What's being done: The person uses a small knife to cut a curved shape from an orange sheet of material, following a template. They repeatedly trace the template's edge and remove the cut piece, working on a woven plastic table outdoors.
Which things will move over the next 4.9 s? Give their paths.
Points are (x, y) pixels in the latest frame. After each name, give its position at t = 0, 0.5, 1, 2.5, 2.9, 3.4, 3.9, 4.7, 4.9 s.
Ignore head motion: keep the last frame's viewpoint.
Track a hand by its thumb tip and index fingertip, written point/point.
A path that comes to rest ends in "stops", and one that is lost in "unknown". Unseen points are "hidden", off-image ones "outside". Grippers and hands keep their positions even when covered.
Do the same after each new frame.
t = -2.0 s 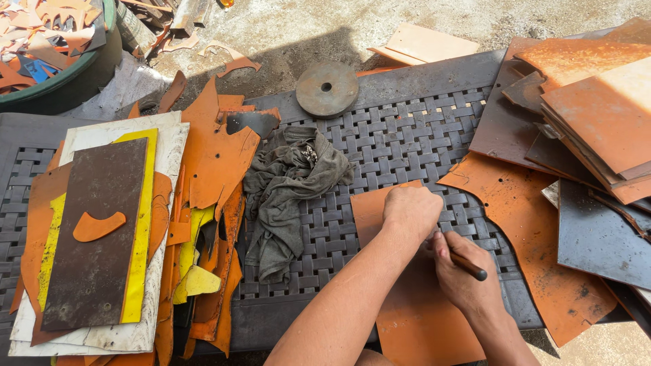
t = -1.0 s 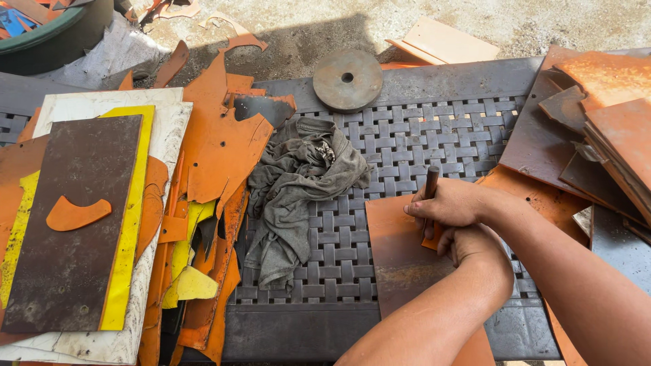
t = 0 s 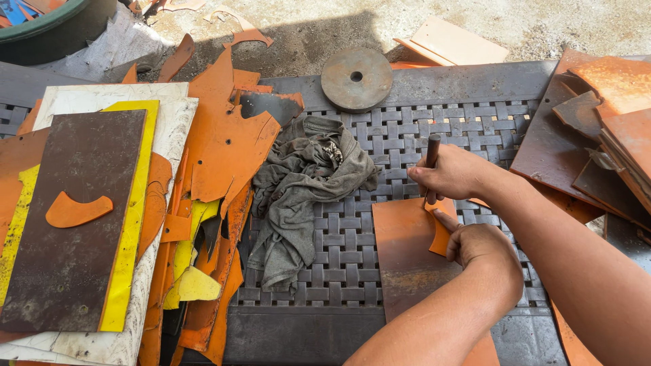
small pointed knife with brown handle: (429, 168) (449, 150) (527, 272) (473, 353) outside (507, 365) (458, 301) (452, 292) (453, 292)
small curved orange template: (442, 226) (440, 223) (432, 242) (392, 298) (422, 291) (417, 266) (426, 271) (418, 261) (418, 262)
left hand: (468, 270)/(460, 258) (468, 268)/(461, 250) (441, 292)/(434, 291) (380, 314)/(384, 305) (390, 284)/(414, 266) (427, 297)/(403, 256) (411, 291)/(414, 255) (404, 284)/(407, 251) (404, 284)/(407, 251)
right hand: (408, 170)/(425, 192) (424, 154)/(436, 176) (503, 255)/(501, 246) outside/(465, 346) (484, 351)/(500, 352) (481, 349)/(492, 347) (424, 313)/(434, 268) (414, 306)/(427, 261) (414, 306)/(428, 261)

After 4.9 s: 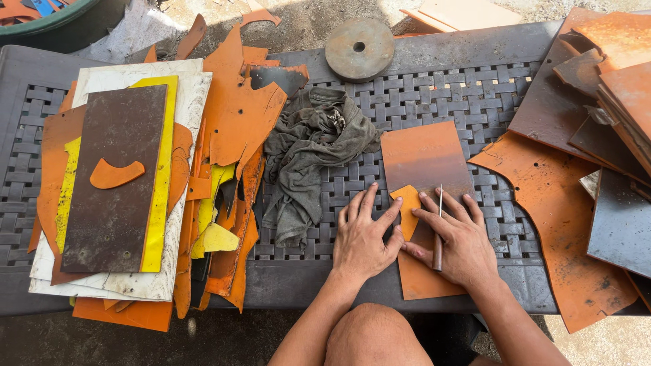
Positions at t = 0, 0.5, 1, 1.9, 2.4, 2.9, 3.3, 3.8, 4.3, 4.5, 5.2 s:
small pointed knife with brown handle: (438, 234) (440, 233) (439, 235) (460, 161) (461, 214) (456, 287) (411, 293) (437, 291) (439, 180) (404, 183) (402, 185)
small curved orange template: (408, 209) (409, 210) (410, 211) (410, 199) (411, 199) (410, 195) (408, 202) (406, 210) (403, 217) (400, 225) (399, 228)
left hand: (396, 230)/(399, 201) (385, 226)/(400, 200) (397, 227)/(400, 201) (397, 227)/(406, 201) (405, 216)/(401, 218) (403, 220)/(401, 220) (408, 217)/(409, 219) (411, 222)/(413, 222) (417, 243)/(412, 226) (410, 231)/(415, 236) (412, 240)/(418, 246)
right hand: (403, 247)/(417, 209) (402, 248)/(417, 208) (403, 248)/(417, 209) (436, 150)/(430, 173) (439, 194)/(439, 211) (431, 260)/(427, 258) (395, 274)/(402, 259) (428, 267)/(429, 256) (403, 177)/(405, 197) (381, 189)/(392, 209) (378, 195)/(393, 215)

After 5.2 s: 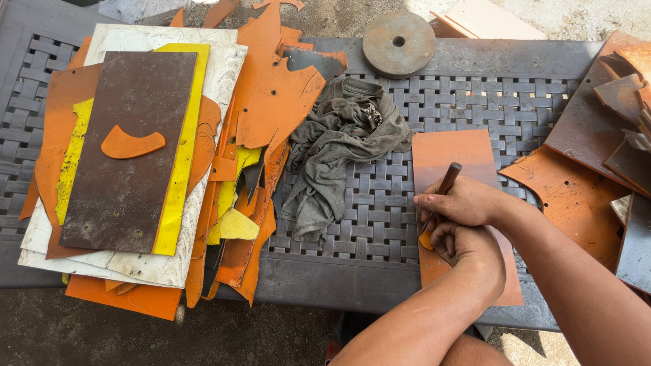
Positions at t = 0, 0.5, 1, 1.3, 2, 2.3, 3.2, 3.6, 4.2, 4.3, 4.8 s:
small pointed knife with brown handle: (441, 191) (429, 187) (429, 184) (418, 184) (452, 154) (463, 144) (501, 282) (450, 261) (519, 269) (519, 271) (495, 257)
small curved orange template: (426, 234) (431, 232) (430, 233) (431, 227) (433, 221) (433, 219) (423, 262) (443, 306) (454, 242) (457, 234) (474, 221)
left hand: (440, 249)/(446, 255) (454, 260)/(452, 264) (452, 260)/(453, 264) (444, 248)/(443, 251) (438, 246)/(437, 241) (448, 241)/(439, 236) (410, 274)/(403, 266) (425, 303)/(436, 275) (433, 243)/(442, 229) (440, 253)/(441, 224) (457, 239)/(461, 208)
right hand: (416, 198)/(428, 221) (408, 194)/(426, 203) (404, 194)/(424, 211) (390, 181)/(411, 183) (428, 155)/(431, 178) (458, 154)/(475, 164) (498, 271)/(499, 243) (434, 259)/(425, 219) (498, 253)/(508, 227) (489, 260)/(502, 229) (466, 252)/(477, 223)

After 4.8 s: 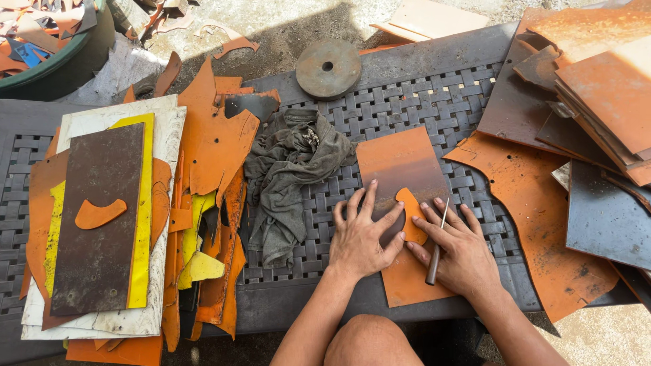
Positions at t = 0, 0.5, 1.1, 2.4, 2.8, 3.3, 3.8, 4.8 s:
small pointed knife with brown handle: (437, 247) (439, 248) (437, 247) (436, 245) (436, 246) (434, 246) (437, 247) (457, 198)
left hand: (401, 237)/(400, 207) (397, 237)/(401, 209) (397, 237)/(399, 208) (383, 227)/(399, 207) (383, 228)/(399, 208) (383, 228)/(398, 206) (400, 230)/(407, 211) (399, 229)/(406, 204)
right hand: (410, 248)/(417, 218) (409, 248)/(415, 219) (408, 249)/(415, 218) (407, 248)/(413, 219) (406, 249)/(412, 221) (404, 250)/(412, 222) (412, 248)/(417, 220) (434, 185)/(425, 196)

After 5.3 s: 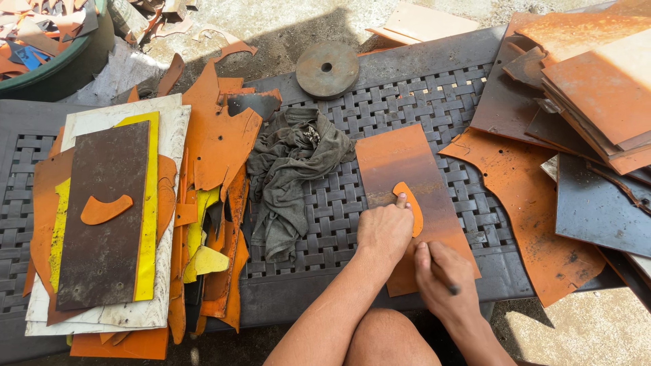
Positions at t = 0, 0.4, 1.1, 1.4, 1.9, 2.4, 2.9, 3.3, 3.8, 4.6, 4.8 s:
small pointed knife with brown handle: (440, 274) (447, 270) (447, 271) (525, 226) (400, 183) (388, 179) (384, 155) (389, 149) (415, 140) (450, 278) (457, 278)
small curved orange template: (412, 208) (415, 216) (412, 213) (403, 191) (403, 223) (402, 219) (400, 211) (401, 211) (400, 210) (375, 257) (385, 260)
rectangular orange sheet with dark band: (415, 208) (415, 208) (415, 208) (415, 208) (415, 208) (415, 208) (415, 208) (415, 208) (415, 208) (404, 216) (400, 218)
left hand: (395, 220)/(400, 201) (400, 217)/(400, 218) (404, 224)/(405, 221) (418, 223)/(423, 223) (429, 246)/(420, 243) (431, 246)/(423, 244) (454, 267)/(411, 235) (457, 277)/(411, 235) (433, 237)/(413, 227) (375, 277)/(356, 256) (370, 268)/(366, 260)
right hand: (422, 246)/(418, 253) (428, 248)/(417, 246) (429, 244)/(435, 254) (481, 192)/(469, 199) (380, 195)/(392, 212) (375, 190)/(393, 203) (363, 164)/(383, 180) (370, 159)/(389, 177) (395, 147)/(407, 167) (434, 264)/(437, 250) (442, 260)/(446, 247)

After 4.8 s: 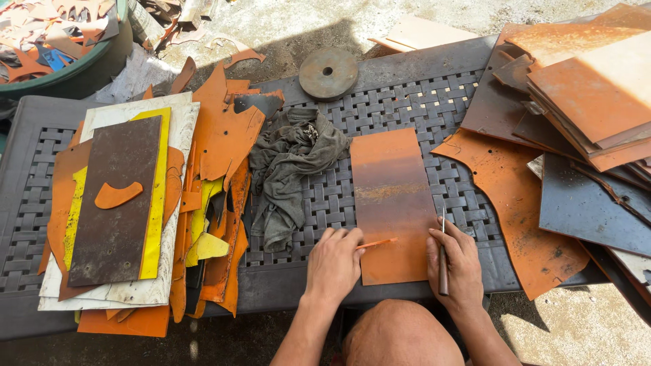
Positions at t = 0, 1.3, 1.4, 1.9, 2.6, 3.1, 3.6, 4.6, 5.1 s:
small pointed knife with brown handle: (442, 259) (439, 221) stops
small curved orange template: (375, 243) (414, 191) (415, 192) (415, 192) (415, 192) (415, 192) (415, 192) (414, 191) (415, 185)
left hand: (362, 250)/(357, 242) (409, 215)/(405, 192) (408, 215)/(405, 193) (406, 216)/(405, 195) (405, 213)/(406, 192) (405, 212)/(406, 191) (395, 207)/(406, 192) (402, 209)/(405, 190) (415, 225)/(414, 194)
right hand: (429, 242)/(433, 230) (410, 226)/(419, 199) (412, 226)/(420, 199) (411, 226)/(420, 200) (410, 226)/(420, 201) (410, 225)/(420, 200) (410, 225)/(421, 200) (411, 226)/(421, 199) (417, 230)/(425, 197)

